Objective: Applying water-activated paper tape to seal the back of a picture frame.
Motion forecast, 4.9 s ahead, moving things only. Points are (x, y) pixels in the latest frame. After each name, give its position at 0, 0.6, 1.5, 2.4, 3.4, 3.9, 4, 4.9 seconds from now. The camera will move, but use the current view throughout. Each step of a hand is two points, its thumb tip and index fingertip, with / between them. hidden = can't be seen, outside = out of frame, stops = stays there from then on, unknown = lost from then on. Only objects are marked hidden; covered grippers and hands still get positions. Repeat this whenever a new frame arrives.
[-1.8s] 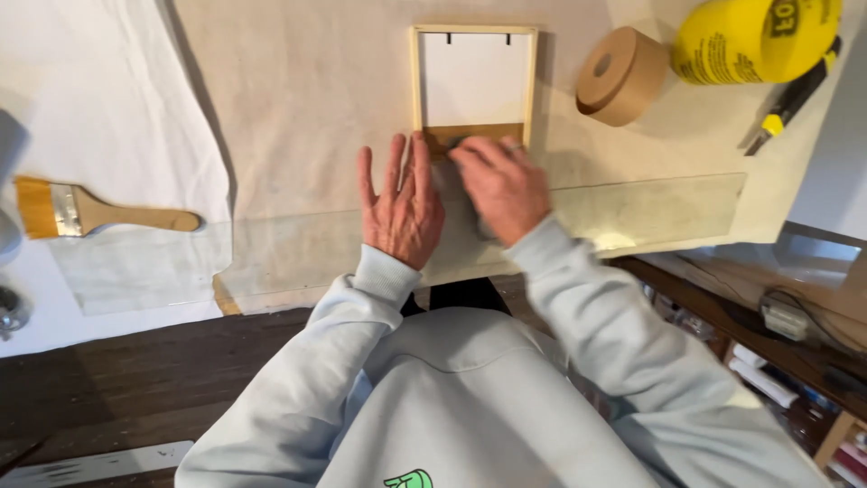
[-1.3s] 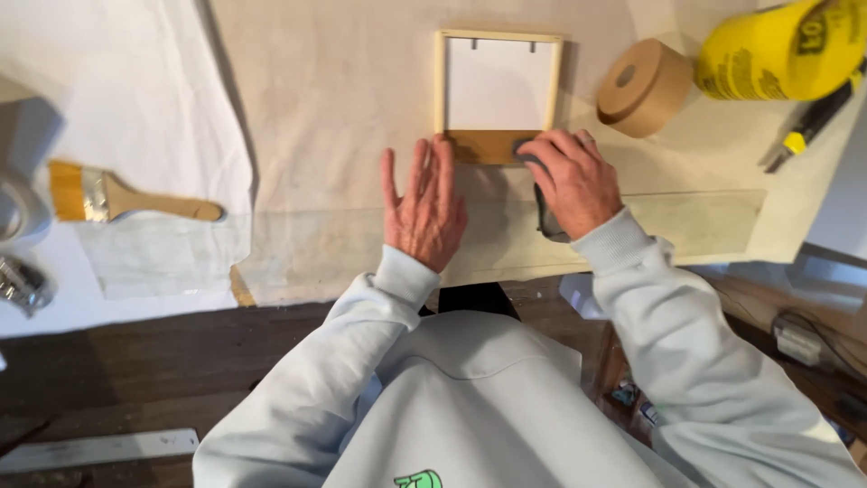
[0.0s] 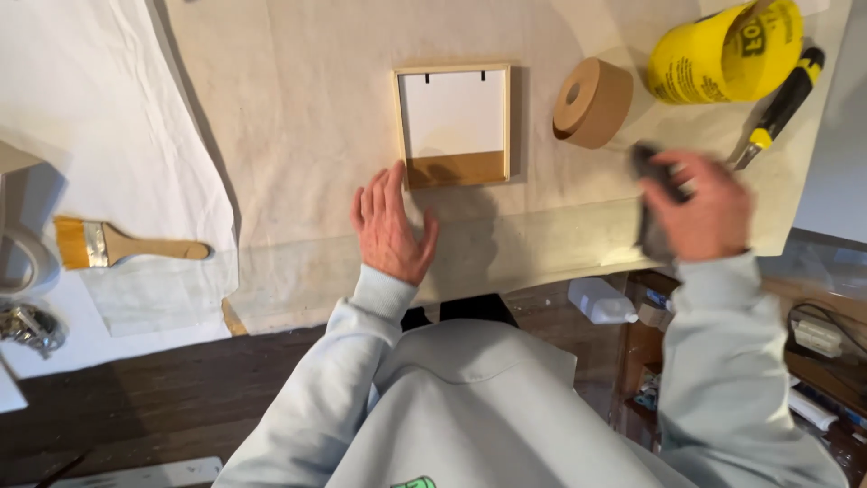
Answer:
small wooden picture frame: (455, 126) (459, 122) (457, 106) stops
dark grey cloth: (656, 201) (672, 169) stops
roll of brown paper tape: (592, 103) (592, 103) (592, 103) (556, 173) (536, 148) stops
left hand: (429, 215)/(398, 163) (447, 202)/(430, 180) (636, 158)/(586, 76) (527, 192)/(530, 127) (431, 170)/(435, 162) stops
right hand: (643, 186)/(661, 158) (464, 108)/(476, 56) (627, 185)/(611, 178) (550, 214)/(554, 159) (519, 179)/(536, 125) (518, 176)/(533, 125) stops

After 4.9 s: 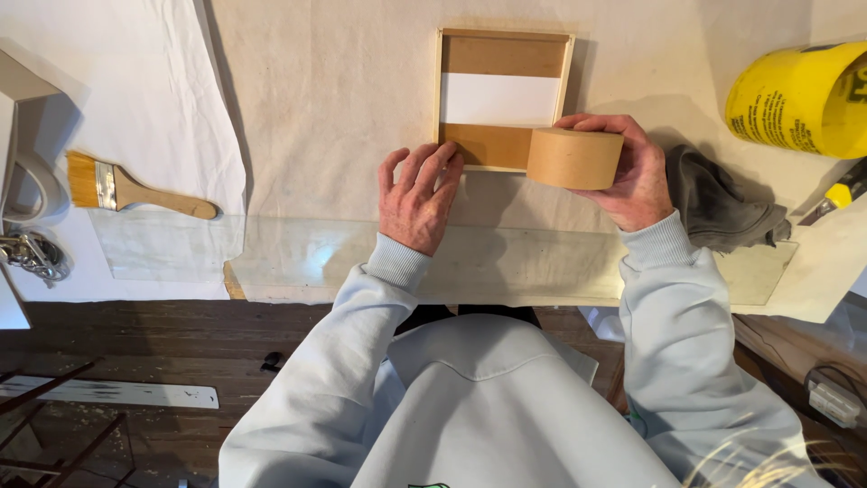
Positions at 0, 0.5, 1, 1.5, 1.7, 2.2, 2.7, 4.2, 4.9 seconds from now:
roll of brown paper tape: (574, 159) (576, 159) (644, 156) (651, 146) (650, 148) (651, 150) stops
left hand: (457, 166)/(462, 158) (457, 165)/(462, 157) (456, 166)/(459, 154) (458, 165)/(462, 150) (458, 168)/(463, 148) (457, 165)/(461, 150) (456, 166)/(459, 151) (473, 142)/(459, 147) (473, 132)/(454, 144)
right hand: (552, 179)/(577, 132) (554, 182)/(580, 134) (645, 182)/(657, 130) (658, 175)/(666, 121) (658, 177)/(658, 122) (658, 178)/(659, 125) (659, 179)/(662, 122) (552, 124)/(554, 134) (538, 149)/(545, 150)

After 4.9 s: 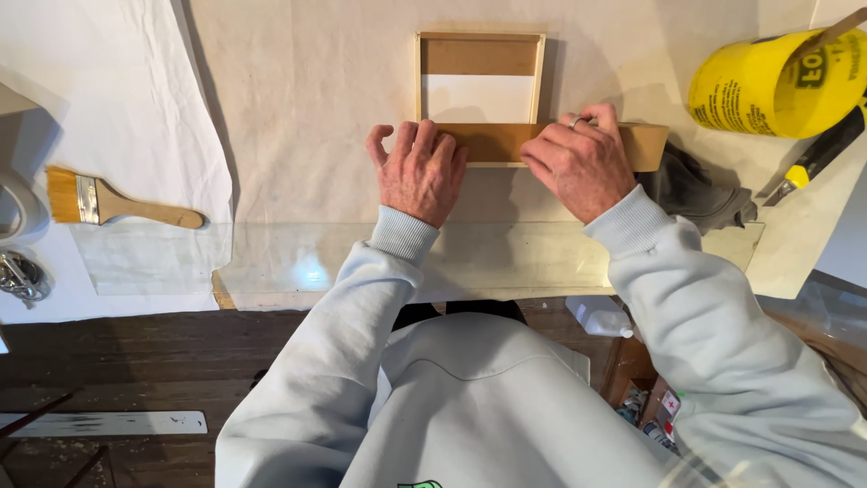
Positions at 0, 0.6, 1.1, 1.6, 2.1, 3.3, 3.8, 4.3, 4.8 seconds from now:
roll of brown paper tape: (637, 146) (637, 146) (613, 154) (629, 134) (643, 127) stops
black and yellow utility knife: (818, 155) (818, 155) (818, 155) (818, 155) (818, 155) (818, 155) (818, 155) (818, 155) (797, 151)
left hand: (463, 138)/(446, 150) (455, 143)/(442, 144) (503, 141)/(512, 132) (533, 251)/(527, 234) (596, 209)/(585, 177) (597, 188)/(599, 186) (605, 203)/(618, 201) (582, 209)/(588, 174) (544, 199)/(549, 185)
right hand: (527, 151)/(534, 151) (534, 102)/(537, 111) (602, 165)/(662, 123) (650, 126)/(659, 95) (608, 206)/(615, 196) (637, 209)/(644, 204) (626, 213)/(630, 206) (615, 214)/(622, 207) (767, 153)/(809, 156)

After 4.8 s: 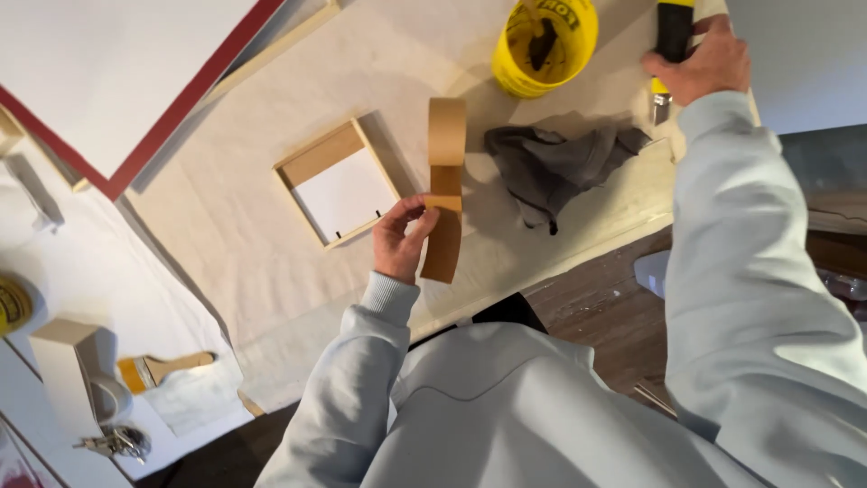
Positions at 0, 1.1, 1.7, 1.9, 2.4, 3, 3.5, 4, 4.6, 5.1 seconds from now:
black and yellow utility knife: (671, 41) (546, 165) (550, 157) (546, 158) (551, 154) (542, 154) (554, 142) (693, 46) (674, 72) (674, 72)
strip of brown paper tape: hidden hidden hidden hidden hidden hidden hidden (441, 240) (487, 291) (497, 410)
left hand: (433, 216)/(432, 203) (447, 203)/(446, 199) (468, 205)/(456, 192) (468, 206)/(457, 192) (467, 213)/(456, 198) (467, 219)/(456, 199) (471, 222)/(459, 201) (447, 220)/(417, 183) (446, 304)/(456, 274) (437, 459)/(445, 458)
right hand: (653, 56)/(699, 34) (502, 181)/(516, 165) (515, 167)/(525, 153) (515, 172)/(524, 158) (520, 170)/(527, 157) (504, 174)/(515, 161) (512, 154)/(528, 142) (674, 66)/(693, 51) (476, 313)/(464, 269) (474, 431)/(470, 409)

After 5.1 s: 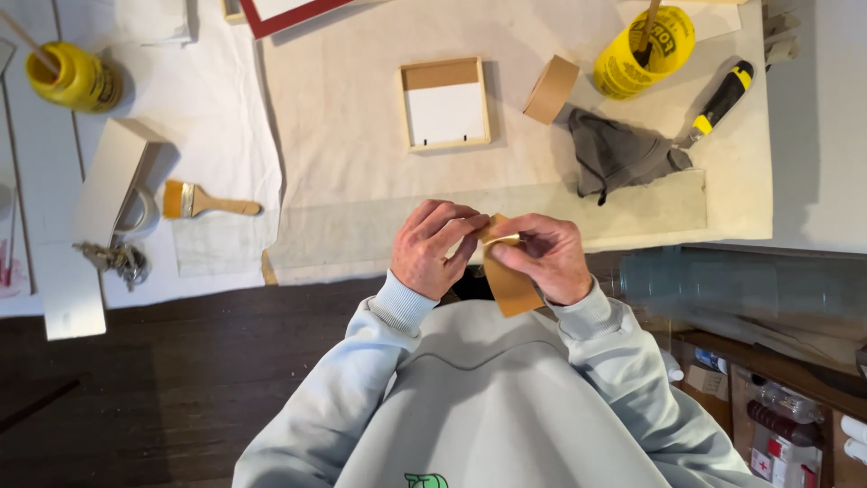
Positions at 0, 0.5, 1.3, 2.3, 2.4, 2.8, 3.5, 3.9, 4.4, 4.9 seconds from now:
strip of brown paper tape: (507, 268) (455, 255) (414, 204) (414, 204) (414, 204) (414, 204) (419, 218) (426, 225) stops
black foam brush with wooden handle: (648, 30) (648, 30) (625, 21) (650, 11) outside (647, 136) (430, 215) (458, 220) (424, 224) (449, 219)
left hand: (477, 223)/(488, 218) (402, 257)/(407, 254) (645, 72)/outside (626, 77)/outside (632, 69)/outside (490, 195)/(488, 174) (404, 255)/(390, 225) (397, 260)/(394, 227) (390, 258)/(392, 236) (390, 256)/(391, 237)
right hand: (493, 255)/(498, 234) (486, 268)/(485, 243) (638, 8)/outside outside outside (651, 127)/(658, 111) (418, 214)/(424, 209) (446, 217)/(452, 213) (412, 222)/(417, 217) (440, 220)/(443, 214)

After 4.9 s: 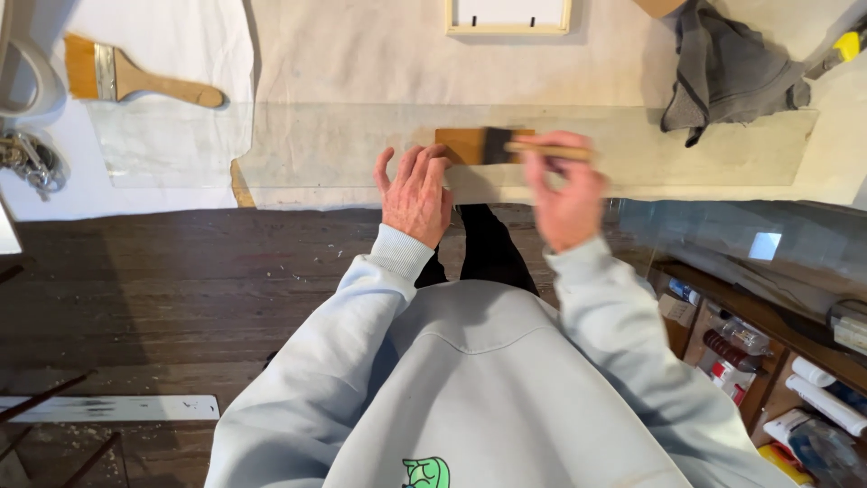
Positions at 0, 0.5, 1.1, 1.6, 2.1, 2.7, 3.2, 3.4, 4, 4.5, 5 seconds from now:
strip of brown paper tape: (485, 146) (479, 150) (470, 138) (463, 145) (469, 140) (476, 139) (510, 128) (523, 121) (506, 69) (508, 38) (499, 13)
black foam brush with wooden handle: (531, 148) (541, 151) (478, 132) (405, 133) (411, 121) (631, 55) outside outside outside outside hidden
left hand: (439, 188)/(448, 165) (431, 182)/(445, 155) (525, 203)/(507, 165) (538, 189)/(513, 176) (526, 184)/(507, 143) (514, 195)/(504, 144) (551, 168)/(544, 127) (555, 165)/(550, 119) (526, 114)/(505, 28) (463, 27)/outside outside
right hand: (529, 150)/(535, 141) (539, 151)/(543, 144) (469, 136)/(464, 126) (396, 139)/(404, 127) (405, 122)/(412, 113) (617, 66)/(612, 54) outside outside (565, 60)/(569, 68) (554, 33)/(564, 29) outside

